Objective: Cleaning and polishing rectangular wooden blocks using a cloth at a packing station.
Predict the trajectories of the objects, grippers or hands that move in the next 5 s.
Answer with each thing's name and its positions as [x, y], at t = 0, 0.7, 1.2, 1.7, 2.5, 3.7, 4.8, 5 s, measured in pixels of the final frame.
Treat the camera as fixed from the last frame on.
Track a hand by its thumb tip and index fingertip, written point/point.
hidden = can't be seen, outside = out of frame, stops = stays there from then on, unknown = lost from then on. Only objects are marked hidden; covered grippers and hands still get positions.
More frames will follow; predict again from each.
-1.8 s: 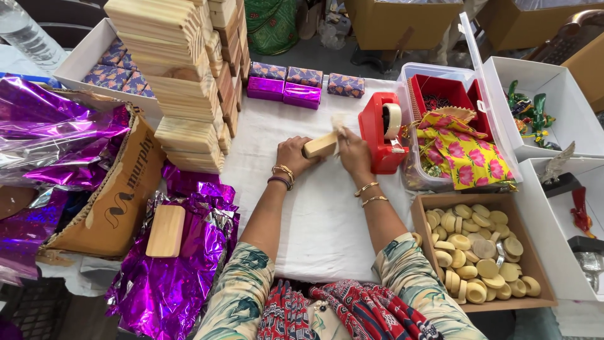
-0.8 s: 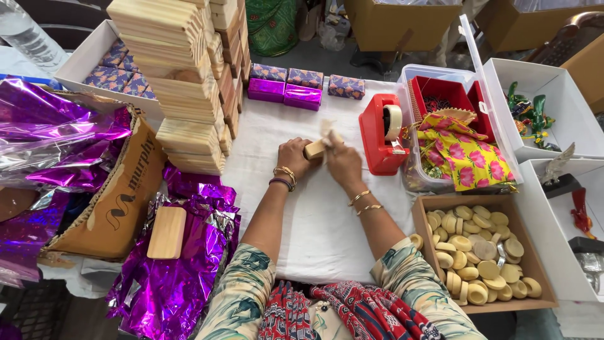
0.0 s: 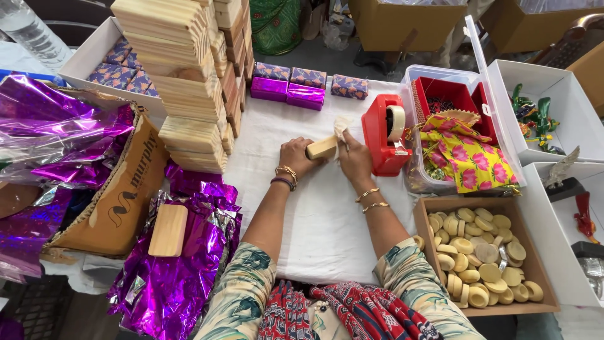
small off-white polishing cloth: [341, 130] [314, 137] [327, 131] [312, 140] [303, 139] [323, 133] [330, 130] [313, 139]
left hand: [325, 160]/[314, 148] [315, 149]/[310, 145] [319, 155]/[313, 144] [321, 158]/[312, 148] [310, 146]/[310, 127] [323, 160]/[308, 119] [324, 161]/[308, 121] [313, 149]/[306, 117]
right hand: [335, 141]/[337, 131] [318, 148]/[317, 133] [328, 142]/[330, 129] [320, 152]/[319, 138] [310, 154]/[309, 140] [325, 145]/[326, 134] [327, 142]/[329, 133] [316, 147]/[318, 135]

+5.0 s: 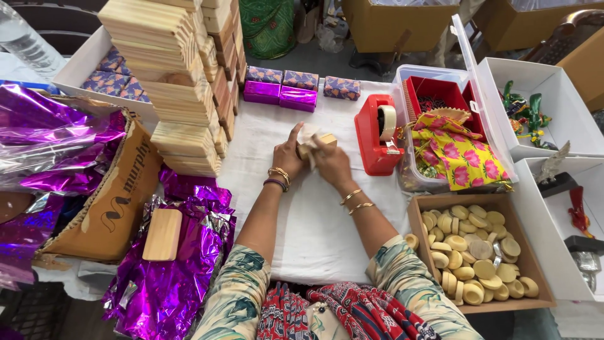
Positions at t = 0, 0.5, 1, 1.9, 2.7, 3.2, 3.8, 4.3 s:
small off-white polishing cloth: [308, 140] [326, 132] [324, 131] [307, 138] [311, 137] [306, 142] [315, 138] [334, 130]
left hand: [308, 150]/[301, 118] [316, 160]/[304, 122] [317, 161]/[301, 120] [315, 160]/[301, 121] [313, 158]/[301, 123] [311, 157]/[302, 123] [315, 161]/[304, 120] [319, 163]/[304, 122]
right hand: [310, 148]/[312, 136] [320, 142]/[322, 132] [321, 143]/[322, 133] [312, 149]/[314, 137] [314, 148]/[314, 136] [312, 150]/[312, 139] [316, 146]/[317, 133] [331, 136]/[334, 125]

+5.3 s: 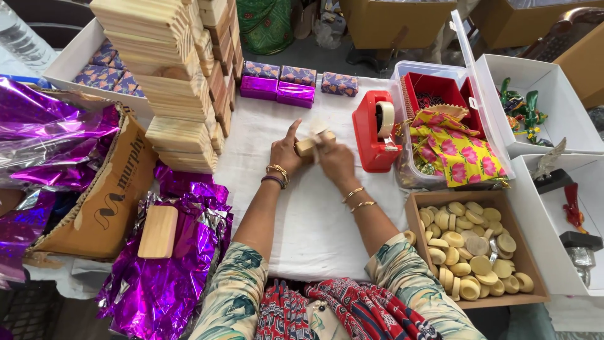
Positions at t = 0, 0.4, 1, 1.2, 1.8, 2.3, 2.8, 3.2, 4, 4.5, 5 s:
rectangular light wooden block: [312, 144] [310, 146] [319, 141] [311, 146] [320, 144] [313, 143] [316, 138] [293, 149] [317, 160] [319, 166] [323, 167]
small off-white polishing cloth: [318, 131] [324, 130] [302, 138] [327, 130] [300, 144] [311, 130] [328, 113] [291, 137] [314, 135] [320, 133] [322, 135]
left hand: [315, 159]/[299, 119] [316, 160]/[300, 119] [309, 154]/[297, 119] [315, 159]/[297, 117] [305, 148]/[296, 114] [311, 155]/[303, 139] [311, 135]/[311, 131] [272, 123]/[277, 120] [303, 137]/[307, 137] [307, 139]/[313, 142] [309, 145]/[310, 141]
right hand: [315, 144]/[317, 134] [322, 141]/[323, 133] [308, 150]/[307, 140] [322, 141]/[323, 130] [303, 154]/[304, 139] [319, 142]/[317, 131] [333, 133]/[330, 121] [301, 150]/[297, 147] [313, 143]/[314, 135] [317, 142]/[316, 136] [320, 143]/[317, 141]

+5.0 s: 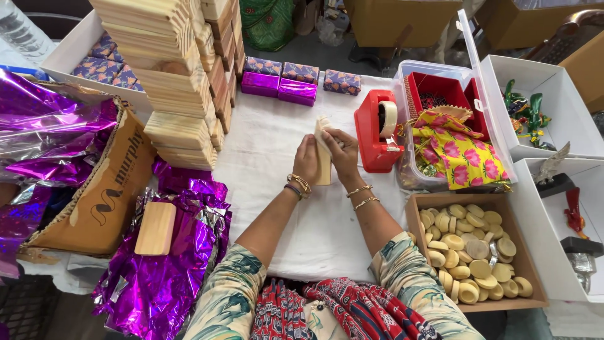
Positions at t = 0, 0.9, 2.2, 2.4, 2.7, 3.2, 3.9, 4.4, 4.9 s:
rectangular light wooden block: [323, 161] [304, 148] [320, 139] [324, 142] [324, 140] [323, 147] [325, 150] [327, 151] [332, 143]
small off-white polishing cloth: [323, 128] [306, 136] [330, 125] [328, 126] [340, 121] [330, 128] [333, 129] [340, 126] [316, 145]
left hand: [309, 138]/[311, 134] [281, 127]/[303, 126] [334, 141]/[310, 114] [335, 153]/[317, 121] [329, 149]/[316, 130] [325, 160]/[314, 125] [329, 163]/[312, 117] [331, 167]/[314, 119] [321, 160]/[307, 116]
right hand: [321, 137]/[318, 134] [315, 144]/[311, 139] [336, 130]/[335, 122] [332, 130]/[332, 127] [342, 124]/[344, 120] [327, 134]/[331, 131] [329, 137]/[332, 133] [332, 135]/[334, 135] [317, 144]/[319, 140]

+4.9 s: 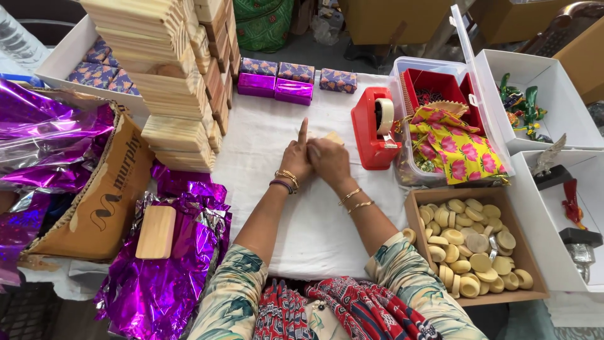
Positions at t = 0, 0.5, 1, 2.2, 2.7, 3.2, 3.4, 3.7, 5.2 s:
rectangular light wooden block: [327, 143] [325, 142] [322, 149] [317, 143] [322, 149] [325, 147] [321, 151] [325, 150] [305, 137]
small off-white polishing cloth: [311, 144] [314, 143] [327, 129] [314, 134] [329, 127] [339, 124] [329, 133] [337, 129] [320, 127]
left hand: [317, 160]/[302, 117] [318, 155]/[299, 115] [328, 166]/[303, 115] [319, 155]/[303, 112] [326, 165]/[307, 116] [328, 167]/[310, 116] [330, 166]/[311, 118] [327, 165]/[313, 117] [304, 132]/[302, 120]
right hand: [312, 143]/[314, 140] [313, 141]/[314, 139] [328, 135]/[330, 136] [314, 143]/[314, 142] [328, 135]/[328, 136] [334, 132]/[338, 134] [324, 143]/[329, 144] [334, 134]/[336, 135] [317, 140]/[320, 126]

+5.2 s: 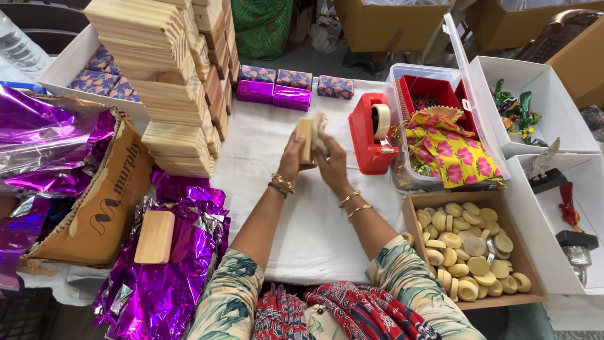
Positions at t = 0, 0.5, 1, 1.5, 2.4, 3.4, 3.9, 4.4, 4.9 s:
rectangular light wooden block: [305, 141] [295, 131] [307, 135] [316, 147] [315, 151] [329, 152] [330, 154] [297, 144] [294, 144]
small off-white polishing cloth: [320, 130] [292, 140] [298, 141] [313, 129] [320, 130] [347, 119] [348, 119] [308, 135] [298, 140]
left hand: [304, 136]/[301, 123] [283, 130]/[297, 128] [291, 134]/[303, 136] [301, 140]/[313, 145] [301, 139]/[313, 142] [318, 141]/[326, 141] [332, 150]/[329, 142] [293, 135]/[295, 126] [284, 129]/[296, 130]
right hand: [316, 143]/[319, 129] [306, 155]/[301, 146] [310, 158]/[302, 150] [323, 150]/[315, 138] [324, 152]/[314, 142] [345, 137]/[340, 126] [348, 133]/[347, 123] [314, 152]/[311, 142] [303, 159]/[295, 149]

